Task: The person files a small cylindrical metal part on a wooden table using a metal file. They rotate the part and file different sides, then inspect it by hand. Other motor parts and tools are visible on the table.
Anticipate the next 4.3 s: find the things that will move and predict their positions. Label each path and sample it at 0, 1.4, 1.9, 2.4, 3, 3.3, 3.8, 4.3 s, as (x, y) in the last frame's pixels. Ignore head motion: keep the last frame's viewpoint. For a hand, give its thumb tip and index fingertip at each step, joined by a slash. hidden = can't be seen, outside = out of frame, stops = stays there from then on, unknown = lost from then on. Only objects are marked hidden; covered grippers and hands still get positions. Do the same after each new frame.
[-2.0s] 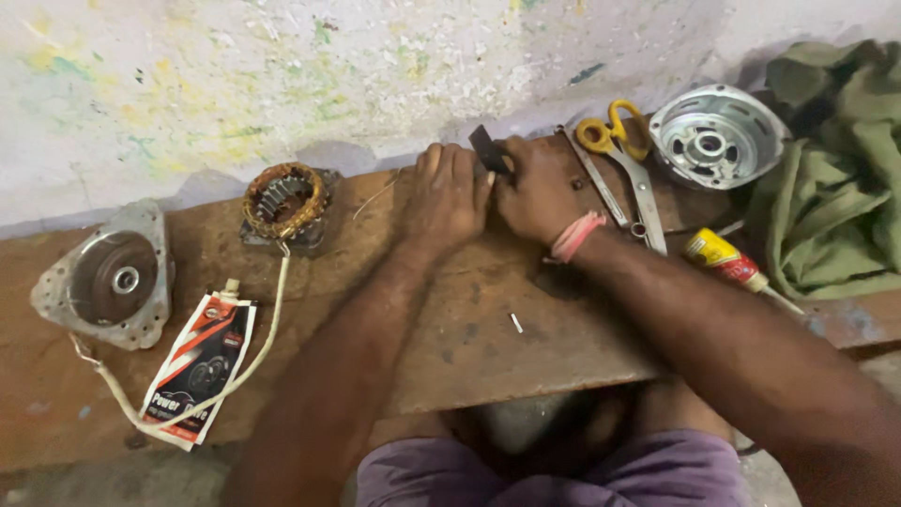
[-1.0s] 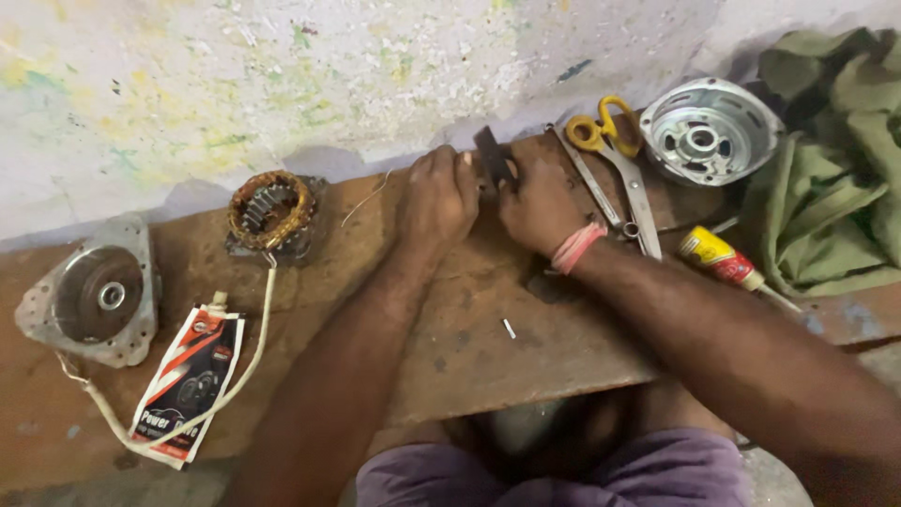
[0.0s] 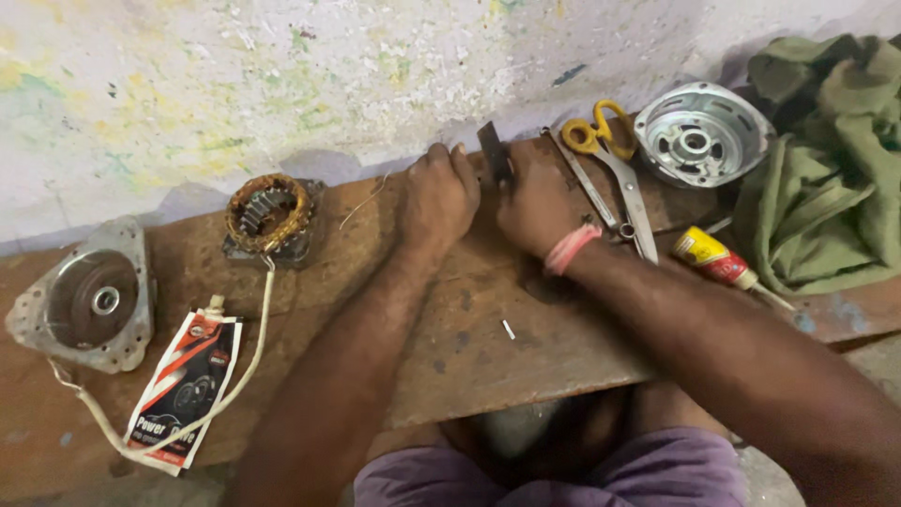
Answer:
cylindrical metal rotor part: (480, 180) (459, 178) (466, 189) (432, 169) (449, 193) (451, 196) stops
flat dark metal file: (497, 158) (549, 113) (545, 125) (530, 144) (525, 159) (527, 149) (487, 262) (481, 246)
left hand: (461, 147)/(451, 163) (494, 178)/(451, 157) (494, 225)/(476, 160) (419, 143)/(449, 132) (415, 136)/(461, 170) (427, 144)/(461, 168) (442, 158)/(461, 171) (444, 163)/(461, 173)
right hand: (502, 189)/(503, 162) (569, 134)/(558, 104) (568, 133)/(557, 110) (565, 147)/(548, 135) (515, 180)/(511, 153) (515, 177)/(512, 167) (477, 255)/(458, 234) (476, 251)/(466, 229)

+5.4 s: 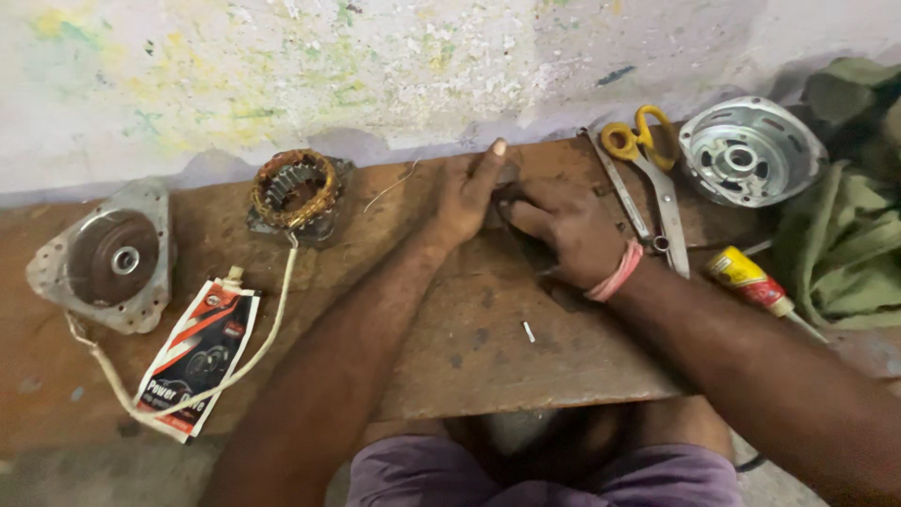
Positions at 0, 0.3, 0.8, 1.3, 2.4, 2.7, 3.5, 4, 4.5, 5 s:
flat dark metal file: (528, 239) (530, 233) (558, 186) (549, 189) (599, 149) (599, 155) (528, 242) (533, 229) (543, 251) (533, 226)
left hand: (501, 147)/(511, 173) (499, 150)/(510, 168) (462, 131)/(504, 145) (484, 134)/(510, 134) (535, 232)/(524, 149) (524, 217)/(508, 139) (514, 210)/(513, 139) (503, 214)/(515, 141) stops
right hand: (517, 247)/(507, 222) (524, 243)/(510, 222) (532, 197)/(526, 166) (507, 209)/(512, 206) (558, 171)/(563, 166) (570, 190)/(563, 170) (524, 232)/(513, 214) (538, 236)/(513, 200) (540, 234)/(511, 207) (547, 259)/(518, 203)

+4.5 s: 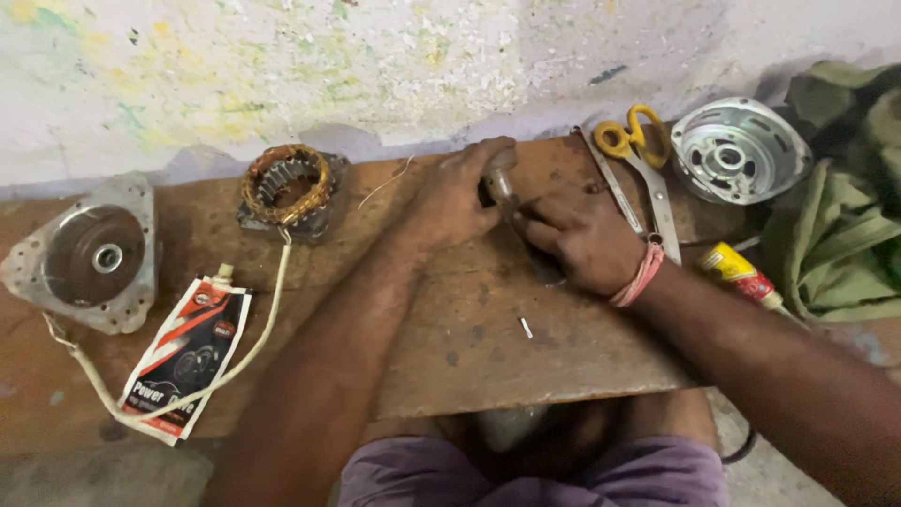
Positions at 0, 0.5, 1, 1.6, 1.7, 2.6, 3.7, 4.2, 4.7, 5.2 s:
cylindrical metal rotor part: (498, 176) (496, 174) (497, 175) (499, 178) (503, 176) (510, 172) (514, 168) stops
flat dark metal file: (536, 251) (526, 226) (534, 249) (532, 250) (534, 247) (544, 241) (541, 228) (545, 228) (575, 198) (543, 242)
left hand: (498, 213)/(504, 143) (498, 209)/(507, 139) (496, 213)/(504, 141) (502, 208)/(511, 132) (501, 206)/(516, 133) (507, 201)/(514, 133) (505, 207)/(523, 131) (507, 202)/(524, 131) (505, 206)/(517, 109) (513, 207)/(519, 133)
right hand: (534, 234)/(506, 206) (540, 259)/(511, 202) (528, 235)/(506, 212) (533, 244)/(509, 216) (533, 241)/(511, 216) (545, 230)/(523, 205) (543, 224)/(525, 192) (540, 220)/(527, 192) (547, 204)/(554, 176) (540, 247)/(521, 202)

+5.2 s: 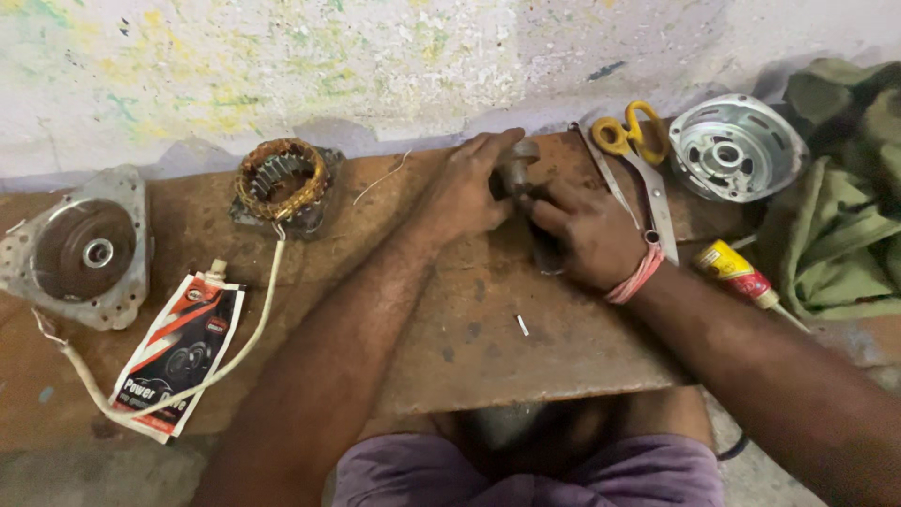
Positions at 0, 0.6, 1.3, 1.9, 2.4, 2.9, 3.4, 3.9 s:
cylindrical metal rotor part: (515, 168) (507, 168) (509, 168) (507, 167) (507, 166) (509, 167) (506, 156) (508, 142)
flat dark metal file: (542, 239) (546, 236) (545, 233) (544, 232) (538, 212) (541, 234) (576, 176) (590, 166)
left hand: (512, 204)/(518, 129) (515, 200)/(508, 136) (513, 200)/(506, 138) (514, 199)/(510, 139) (511, 201)/(506, 139) (507, 202)/(506, 134) (518, 177)/(509, 126) (500, 163)/(499, 144)
right hand: (539, 245)/(520, 199) (536, 232)/(519, 198) (536, 219)/(516, 185) (540, 225)/(519, 187) (539, 219)/(523, 185) (537, 242)/(513, 186) (565, 185)/(563, 174) (584, 164)/(581, 154)

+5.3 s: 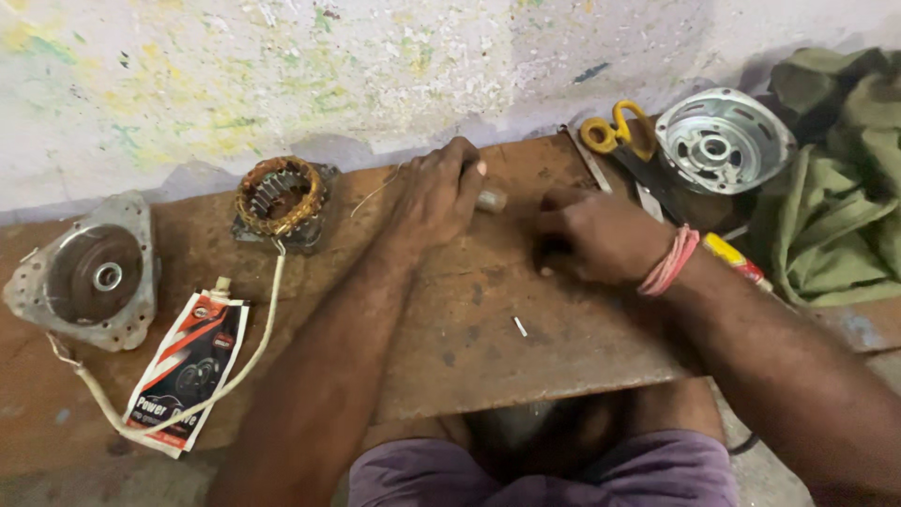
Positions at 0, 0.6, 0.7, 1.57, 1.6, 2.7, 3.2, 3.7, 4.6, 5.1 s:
cylindrical metal rotor part: (481, 196) (494, 175) hidden hidden hidden hidden hidden hidden hidden hidden
small dark sandpaper piece: (560, 253) (520, 161) (513, 165) (497, 153) (498, 155) (512, 174) (516, 170) stops
right hand: (545, 271)/(543, 245) (508, 159)/(520, 159) (500, 162)/(509, 159) (491, 154)/(505, 151) (491, 154)/(505, 151) (497, 173)/(503, 167) (501, 168)/(511, 168) (505, 171)/(512, 170) (501, 179)/(507, 174) (502, 179)/(508, 172)

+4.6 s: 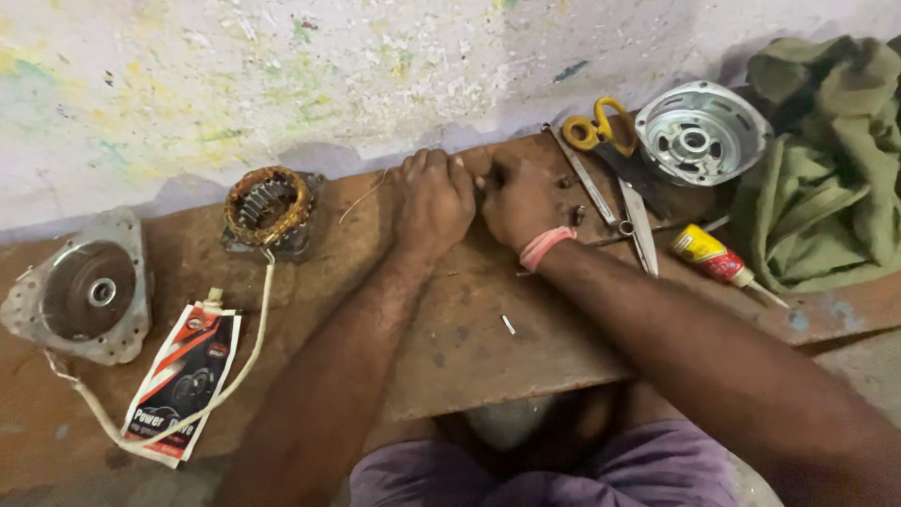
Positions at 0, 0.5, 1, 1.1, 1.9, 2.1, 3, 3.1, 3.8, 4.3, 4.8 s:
small dark sandpaper piece: (494, 176) (497, 175) (494, 182) (483, 162) (483, 171) (478, 157) (532, 143) (519, 157) (480, 171) (485, 188) (488, 186)
left hand: (458, 163)/(449, 169) (457, 162)/(449, 166) (459, 168)/(450, 172) (462, 172)/(452, 172) (459, 166)/(450, 168) (462, 168)/(453, 168) (474, 227)/(453, 172) (468, 228)/(457, 173) (465, 176)/(451, 174) stops
right hand: (480, 182)/(486, 177) (481, 182)/(487, 175) (480, 180)/(486, 173) (475, 170)/(484, 166) (476, 172)/(487, 166) (471, 162)/(482, 160) (517, 149)/(533, 149) (503, 159)/(519, 157) (472, 169)/(490, 165) (487, 183)/(496, 174) (482, 185)/(494, 178)

